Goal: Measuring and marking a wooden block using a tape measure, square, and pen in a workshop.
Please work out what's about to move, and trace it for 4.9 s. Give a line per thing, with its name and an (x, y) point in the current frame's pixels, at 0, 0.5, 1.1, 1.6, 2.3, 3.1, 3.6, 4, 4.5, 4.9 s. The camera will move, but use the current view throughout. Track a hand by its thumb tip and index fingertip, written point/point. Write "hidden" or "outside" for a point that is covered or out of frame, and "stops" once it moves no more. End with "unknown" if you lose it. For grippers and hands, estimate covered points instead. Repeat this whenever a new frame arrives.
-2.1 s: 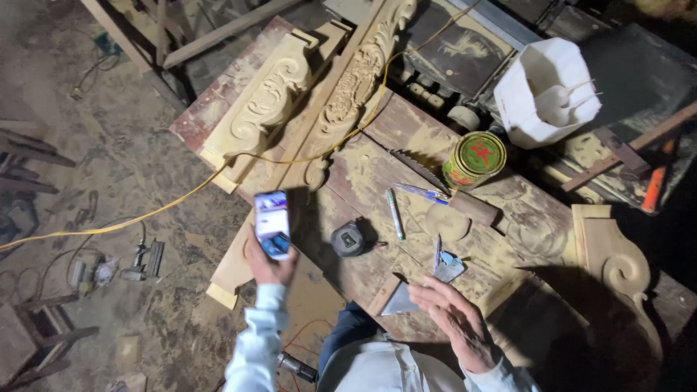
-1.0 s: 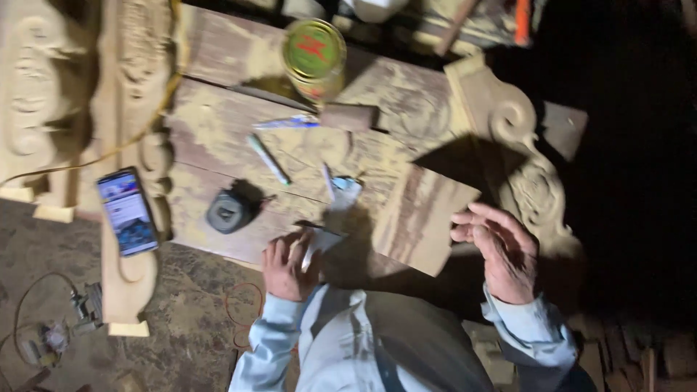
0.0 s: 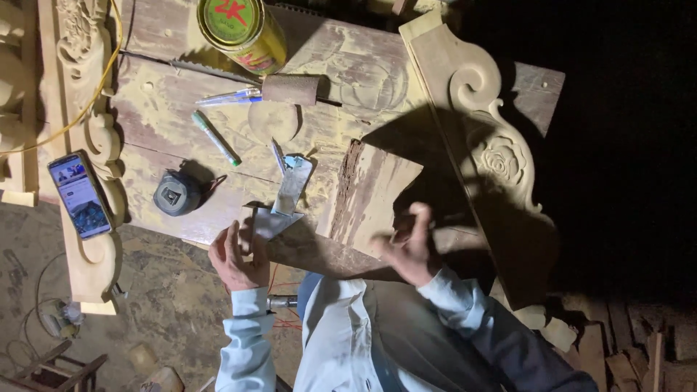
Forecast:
blue and white ballpoint pen: (279, 159) (279, 159) (279, 159) (309, 184) (373, 240) (450, 218) (459, 251) (455, 239) (370, 271) (417, 242)
triangular metal square with wooden stock: (269, 223) (269, 223) (269, 223) (269, 223) (269, 223) (263, 262) (288, 234) (268, 227) stops
dark grey tape measure: (175, 193) (175, 193) (175, 193) (175, 193) (175, 193) (175, 193) (175, 193) (175, 193) (307, 307) (306, 262)
left hand: (254, 236)/(234, 221) (285, 235)/(274, 219) (246, 183)/(235, 173) (276, 156)/(265, 153) (328, 252)/(331, 238) (281, 267)/(269, 281) (280, 238)/(270, 222) (224, 207)/(185, 198) (310, 337)/(317, 275) (314, 275)/(324, 246)
right hand: (363, 240)/(399, 209) (389, 197)/(421, 183) (427, 202)/(444, 188) (399, 220)/(420, 192) (388, 253)/(381, 242) (470, 238)/(467, 217) (498, 233)/(474, 238) (441, 226)/(433, 236) (353, 294)/(385, 292) (422, 243)/(425, 225)

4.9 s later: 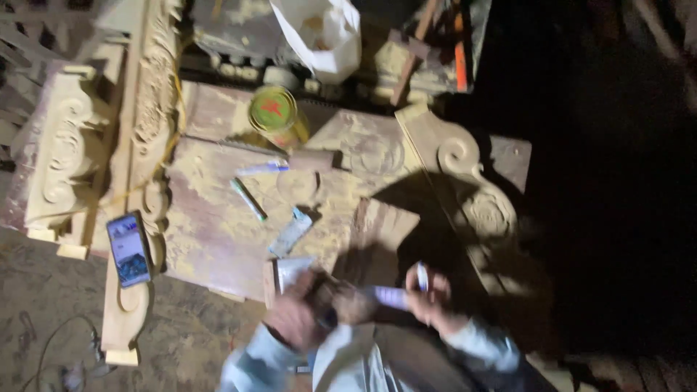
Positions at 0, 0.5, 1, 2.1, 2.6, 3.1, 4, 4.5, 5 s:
blue and white ballpoint pen: (424, 286) (426, 256) (425, 261) (432, 292) (421, 293) (418, 292) (428, 289) stops
dark grey tape measure: (322, 303) (268, 240) (277, 220) (279, 217) (277, 217) (277, 216) (261, 215) (259, 237) (259, 238)
left hand: (332, 306)/(341, 279) (289, 240)/(292, 239) (296, 221)/(297, 222) (296, 212)/(298, 215) (294, 212)/(297, 216) (295, 210)/(297, 215) (276, 203)/(281, 206) (272, 224)/(275, 223) (273, 227)/(276, 226)
right hand: (428, 287)/(429, 268) (400, 260)/(407, 254) (399, 261)/(407, 254) (403, 285)/(412, 284) (398, 280)/(403, 282) (398, 277)/(401, 280) (404, 280)/(410, 280) stops

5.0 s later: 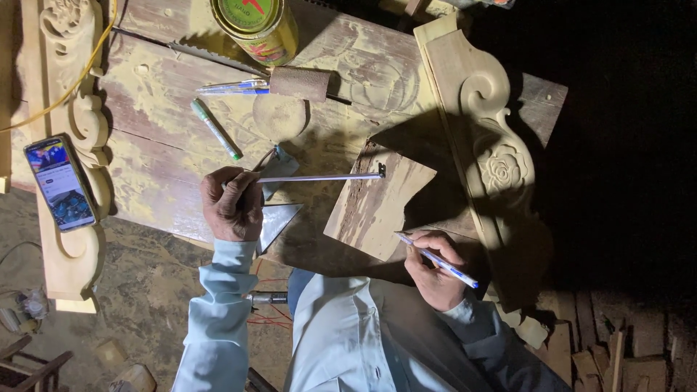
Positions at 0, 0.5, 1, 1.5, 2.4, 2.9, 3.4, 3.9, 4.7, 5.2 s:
blue and white ballpoint pen: (437, 259) (440, 259) (467, 254) (446, 256) (462, 259) (461, 265) (440, 283) (428, 288) stops
dark grey tape measure: (235, 189) (234, 190) (248, 200) (249, 199) (306, 205) stops
left hand: (253, 177)/(257, 177) (251, 179)/(256, 178) (274, 199)/(273, 202) (273, 197)/(273, 204) (326, 208)/(327, 211) (323, 209)/(325, 213) stops
right hand: (404, 247)/(414, 247) (409, 246)/(418, 246) (448, 238)/(442, 227) (451, 247)/(428, 242) (440, 249)/(446, 246) (445, 254)/(437, 238) (412, 272)/(409, 266) (399, 271)/(405, 270) (397, 269)/(399, 266) (397, 267)/(399, 264)

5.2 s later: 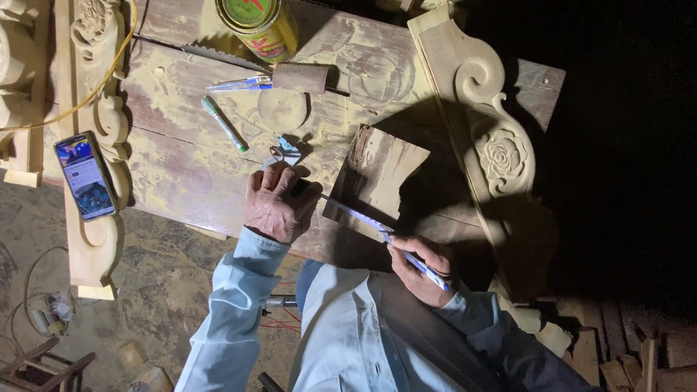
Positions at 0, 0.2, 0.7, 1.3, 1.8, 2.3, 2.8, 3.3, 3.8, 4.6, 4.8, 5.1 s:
blue and white ballpoint pen: (417, 262) (418, 262) (428, 265) (421, 265) (449, 255) (432, 251) (428, 253) (426, 253) (425, 258) (429, 266) (421, 276) (414, 273)
dark grey tape measure: (297, 188) (298, 187) (300, 185) (300, 185) (299, 188) (304, 165) (306, 161) (307, 161) (304, 170) (298, 182) stops
left hand: (315, 189)/(314, 194) (315, 188)/(315, 194) (318, 183)/(316, 192) (316, 185)/(315, 192) (315, 189)/(312, 198) (329, 172)/(321, 177) (324, 177)/(324, 172) (325, 175)/(325, 174) (322, 181)/(320, 186) (316, 194)/(316, 195) stops
right hand: (389, 246)/(391, 242) (389, 246)/(391, 244) (403, 249)/(404, 249) (397, 250)/(398, 249) (442, 242)/(427, 225) (423, 234)/(413, 221) (419, 234)/(410, 223) (416, 234)/(407, 225) (414, 242)/(418, 230) (421, 255)/(411, 237) (406, 251)/(403, 239) (384, 254)/(393, 249)

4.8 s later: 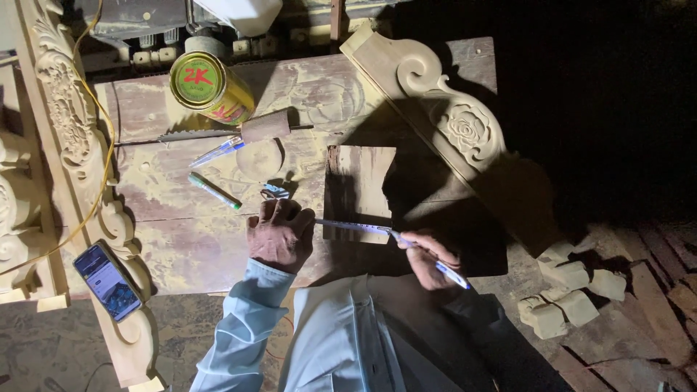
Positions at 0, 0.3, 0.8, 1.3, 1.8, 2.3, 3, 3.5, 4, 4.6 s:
blue and white ballpoint pen: (433, 262) (423, 260) (418, 258) (417, 258) (417, 257) (419, 257) (408, 153) (441, 181) (470, 213) (434, 232)
triangular metal square with wooden stock: hidden hidden hidden hidden hidden (283, 257) (283, 257) (284, 251) (326, 282) (379, 260)
dark grey tape measure: (291, 216) (290, 217) (290, 217) (290, 216) (289, 215) (258, 216) (198, 233) (192, 249) stops
streaked wooden block with jagged edge: (357, 193) (357, 193) (357, 193) (357, 193) (357, 193) (357, 193) (360, 194) (376, 195) (382, 193) (382, 193)
left hand: (312, 222)/(309, 223) (311, 223)/(308, 226) (311, 223)/(308, 224) (311, 221)/(308, 223) (309, 219)/(308, 222) (278, 207)/(282, 208) (203, 227)/(180, 217) (303, 274)/(274, 242) (333, 298)/(303, 269) (379, 263)/(361, 258)
right hand: (411, 245)/(404, 235) (390, 253)/(396, 246) (388, 248)/(392, 243) (388, 247)/(392, 245) (387, 246)/(391, 244) (392, 249)/(398, 240) (376, 165)/(387, 153) (412, 180)/(426, 179) (435, 212)/(448, 216) (404, 236)/(425, 239)

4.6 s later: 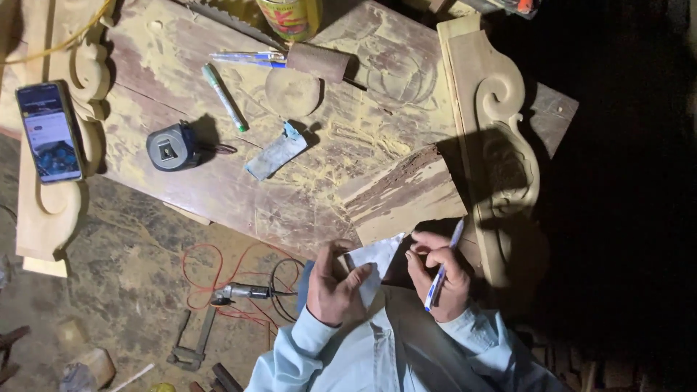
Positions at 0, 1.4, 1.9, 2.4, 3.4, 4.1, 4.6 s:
blue and white ballpoint pen: (443, 266) (445, 258) (461, 260) (450, 234) (405, 238) (413, 234) (446, 227)
left hand: (370, 267)/(354, 252) (370, 250)/(359, 254) (370, 250)/(359, 253) stops
right hand: (410, 254)/(431, 269) (412, 248)/(430, 261) (446, 254)/(435, 243) (421, 231)/(417, 227) (381, 238)/(386, 244) (385, 235)/(395, 243) (413, 224)/(422, 235)

